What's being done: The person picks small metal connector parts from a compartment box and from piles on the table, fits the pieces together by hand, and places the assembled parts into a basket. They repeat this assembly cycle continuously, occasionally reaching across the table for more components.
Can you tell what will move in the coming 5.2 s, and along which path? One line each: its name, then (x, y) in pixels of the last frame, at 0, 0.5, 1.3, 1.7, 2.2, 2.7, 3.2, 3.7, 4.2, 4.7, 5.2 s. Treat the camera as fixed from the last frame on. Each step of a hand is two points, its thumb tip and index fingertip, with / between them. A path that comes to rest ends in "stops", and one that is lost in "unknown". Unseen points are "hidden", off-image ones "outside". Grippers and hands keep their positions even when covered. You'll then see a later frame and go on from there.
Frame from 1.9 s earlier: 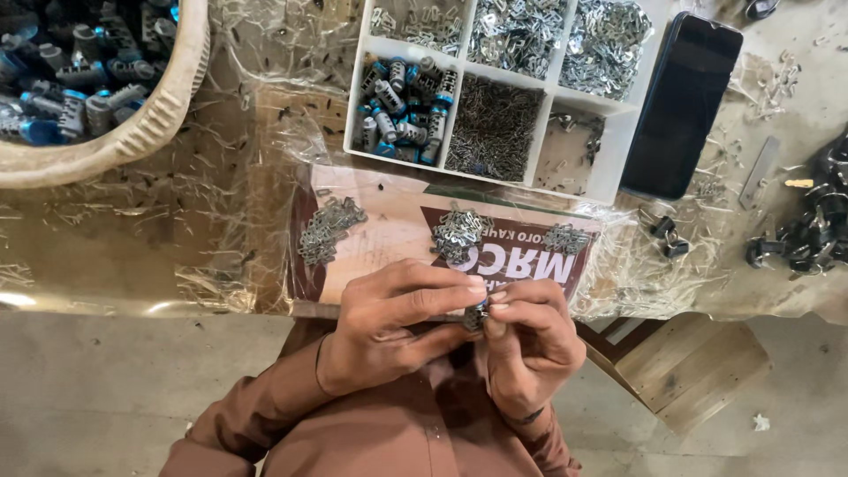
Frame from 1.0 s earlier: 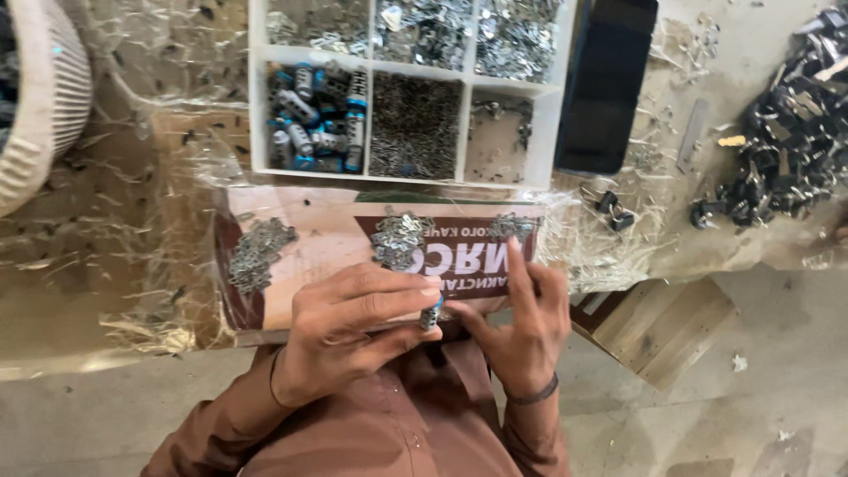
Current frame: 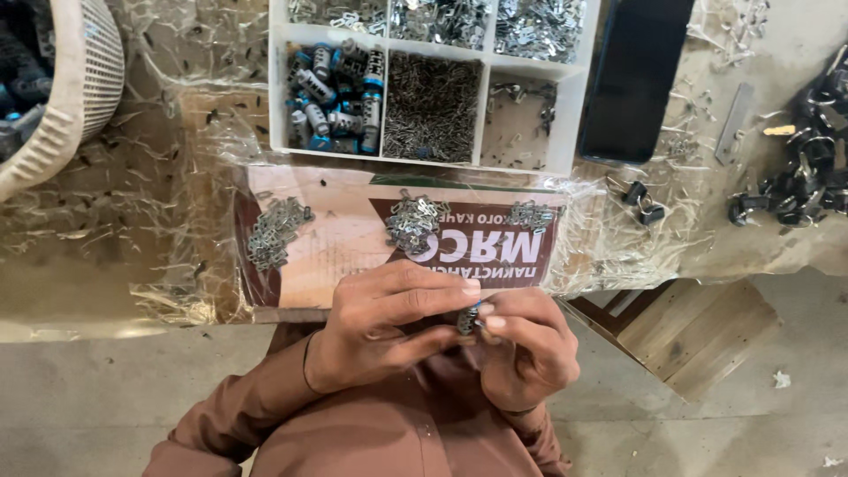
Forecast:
grey lock cylinder with blue cap: (468, 318) (459, 318) (420, 290) (451, 311) (451, 319) (437, 311) (422, 302) (448, 324) (446, 315) (452, 317) (387, 289)
left hand: (455, 334)/(468, 292) (445, 333)/(455, 299) (421, 311)/(414, 269) (443, 331)/(449, 294) (445, 337)/(448, 294) (436, 321)/(456, 293) (424, 323)/(418, 284) (438, 340)/(441, 300) (440, 333)/(442, 294) (437, 327)/(447, 297) (395, 306)/(377, 265)
right hand: (489, 314)/(501, 316) (466, 312)/(482, 293) (438, 317)/(463, 258) (493, 350)/(503, 332) (465, 320)/(480, 317) (466, 318)/(470, 313) (444, 295)/(464, 260) (463, 342)/(470, 335) (493, 315)/(507, 314) (460, 330)/(473, 314) (429, 312)/(445, 271)

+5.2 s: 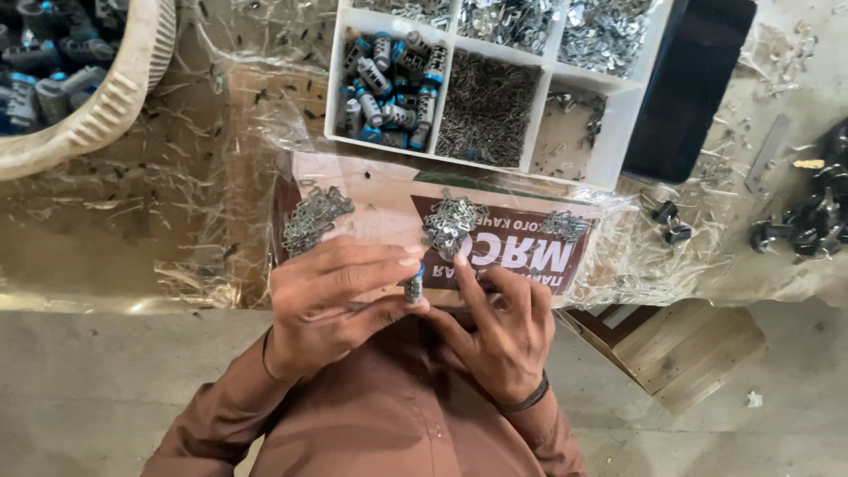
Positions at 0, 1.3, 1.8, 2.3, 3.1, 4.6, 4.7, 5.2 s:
grey lock cylinder with blue cap: (413, 284) (429, 263) (436, 276) (464, 300) (475, 313) (493, 303) (481, 294) (489, 298)
pair of black-headed keys: (670, 223) (670, 223) (670, 223) (670, 223) (670, 223) (520, 300) (508, 295) (533, 300)
left hand: (418, 301)/(408, 260) (432, 289)/(429, 241) (440, 299)/(434, 252) (456, 320)/(465, 279) (461, 324)/(476, 288) (491, 314)/(494, 293) (475, 305)/(475, 282) (425, 287)/(405, 262)
right hand: (441, 307)/(464, 268) (496, 292)/(506, 283) (448, 312)/(464, 279) (493, 324)/(506, 322) (488, 321)/(505, 295) (509, 306)/(518, 285) (499, 297)/(500, 276) (525, 302)/(523, 279)

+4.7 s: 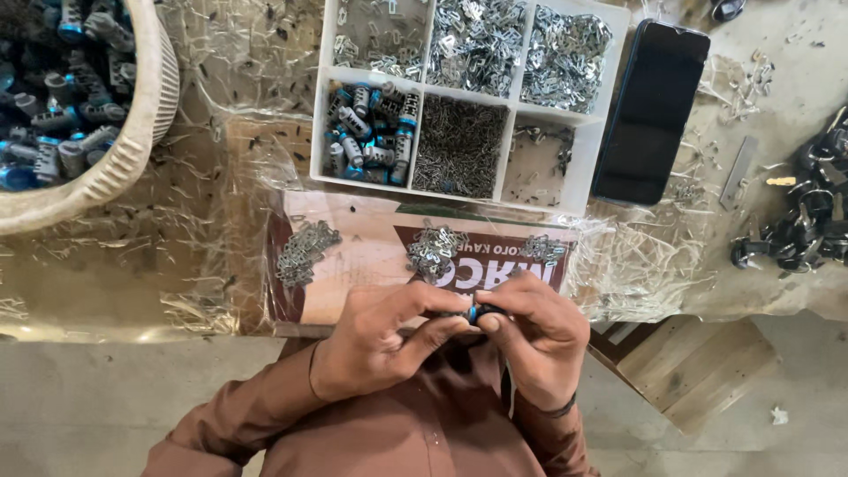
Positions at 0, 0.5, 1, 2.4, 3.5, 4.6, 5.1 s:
pair of black-headed keys: (490, 314) (516, 323) hidden hidden hidden hidden hidden
pair of black-headed keys: hidden hidden hidden (481, 288) (650, 247) stops
grey lock cylinder with blue cap: hidden hidden hidden hidden hidden (479, 231) (461, 197)
left hand: (459, 325)/(457, 303) (410, 309)/(388, 286) (401, 284)/(388, 259) (440, 299)/(460, 293) (382, 145)/(388, 100) (468, 260)/(474, 206) (437, 181)/(458, 117)
right hand: (484, 317)/(484, 296) (505, 321)/(502, 298) (679, 214)/(728, 192) (559, 283)/(565, 277) (685, 269)/(688, 253) (491, 245)/(499, 230) (471, 158)/(472, 141)

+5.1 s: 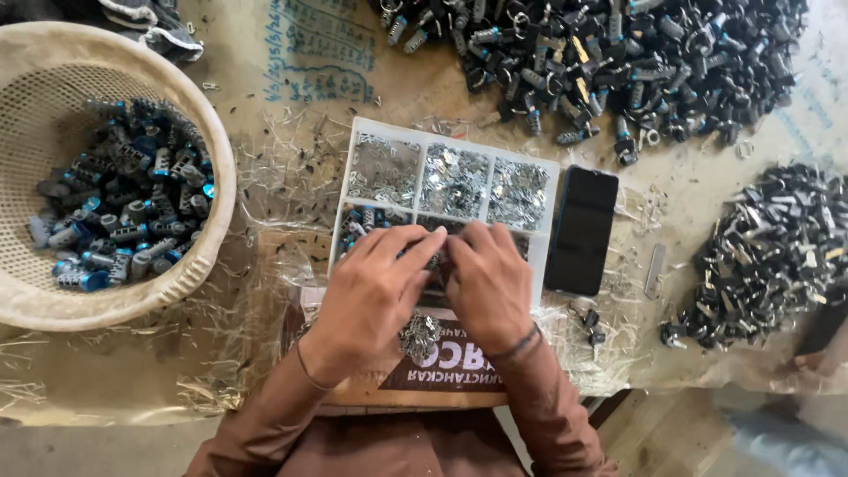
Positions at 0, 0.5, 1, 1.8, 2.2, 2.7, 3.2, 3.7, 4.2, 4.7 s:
grey lock cylinder with blue cap: (444, 291) (429, 264) (436, 274) (442, 280) (435, 273) (426, 265) (432, 271) (428, 268) (427, 265) (434, 276)
left hand: (424, 277)/(441, 230) (433, 282)/(428, 239) (435, 290)/(435, 249) (434, 292)/(441, 249) (428, 290)/(439, 245) (431, 279)/(430, 237) (432, 287)/(430, 243) (431, 285)/(422, 243) (429, 281)/(425, 240) (430, 292)/(431, 252)
right hand: (450, 256)/(451, 243) (461, 253)/(465, 244) (458, 276)/(456, 266) (458, 284)/(458, 270) (448, 279)/(455, 266) (463, 252)/(469, 243) (453, 271)/(454, 264) (449, 267)/(463, 260) (456, 259)/(463, 254) (452, 279)/(451, 267)

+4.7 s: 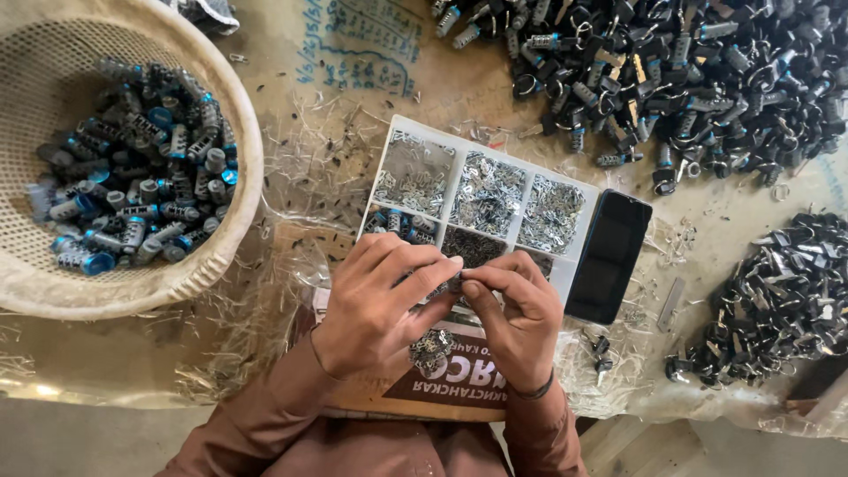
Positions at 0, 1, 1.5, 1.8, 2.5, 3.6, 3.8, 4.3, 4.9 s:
grey lock cylinder with blue cap: (452, 282) (454, 280) (454, 282) (455, 285) (453, 287) (458, 300) stops
left hand: (446, 299)/(455, 261) (452, 295)/(451, 258) (447, 299)/(450, 258) (444, 307)/(452, 258) (438, 301)/(454, 264) (450, 314)/(457, 278) (450, 318)/(455, 279) (450, 313)/(451, 272) (450, 315)/(458, 277)
right hand: (468, 286)/(469, 274) (462, 263)/(462, 248) (472, 281)/(473, 276) (471, 290)/(473, 285) (468, 288)/(470, 282) (468, 295)/(467, 292) (471, 296)/(469, 298) (474, 298)/(473, 295) (479, 287)/(486, 275)

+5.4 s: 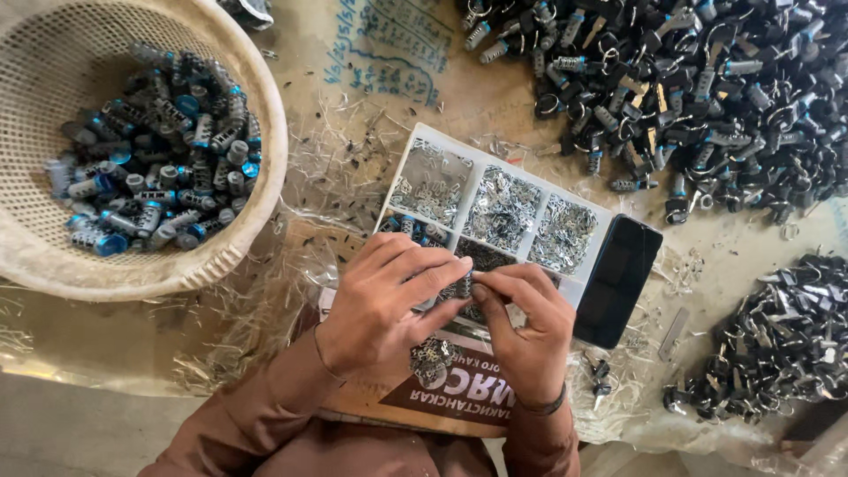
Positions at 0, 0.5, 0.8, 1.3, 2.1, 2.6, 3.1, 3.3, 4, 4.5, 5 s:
grey lock cylinder with blue cap: (464, 284) (466, 292) (468, 296) (469, 299) (461, 378) (266, 389) (336, 392) (330, 391) (395, 414) (434, 425) (427, 427)
left hand: (458, 301)/(465, 261) (461, 312)/(466, 269) (461, 312)/(470, 269) (464, 314)/(472, 275) (458, 387)/(472, 353) (289, 405)/(255, 360) (342, 411)/(331, 370) (338, 408)/(325, 367) (388, 428)/(398, 388) (425, 445)/(438, 406) (418, 443)/(428, 411)
right hand: (480, 283)/(484, 270) (481, 294)/(485, 288) (482, 292)/(485, 288) (484, 297)/(485, 291) (469, 392)/(477, 349) (328, 391)/(351, 340) (344, 390)/(363, 337) (349, 391)/(360, 339) (419, 408)/(426, 408) (447, 411)/(455, 417) (441, 402)/(463, 383)

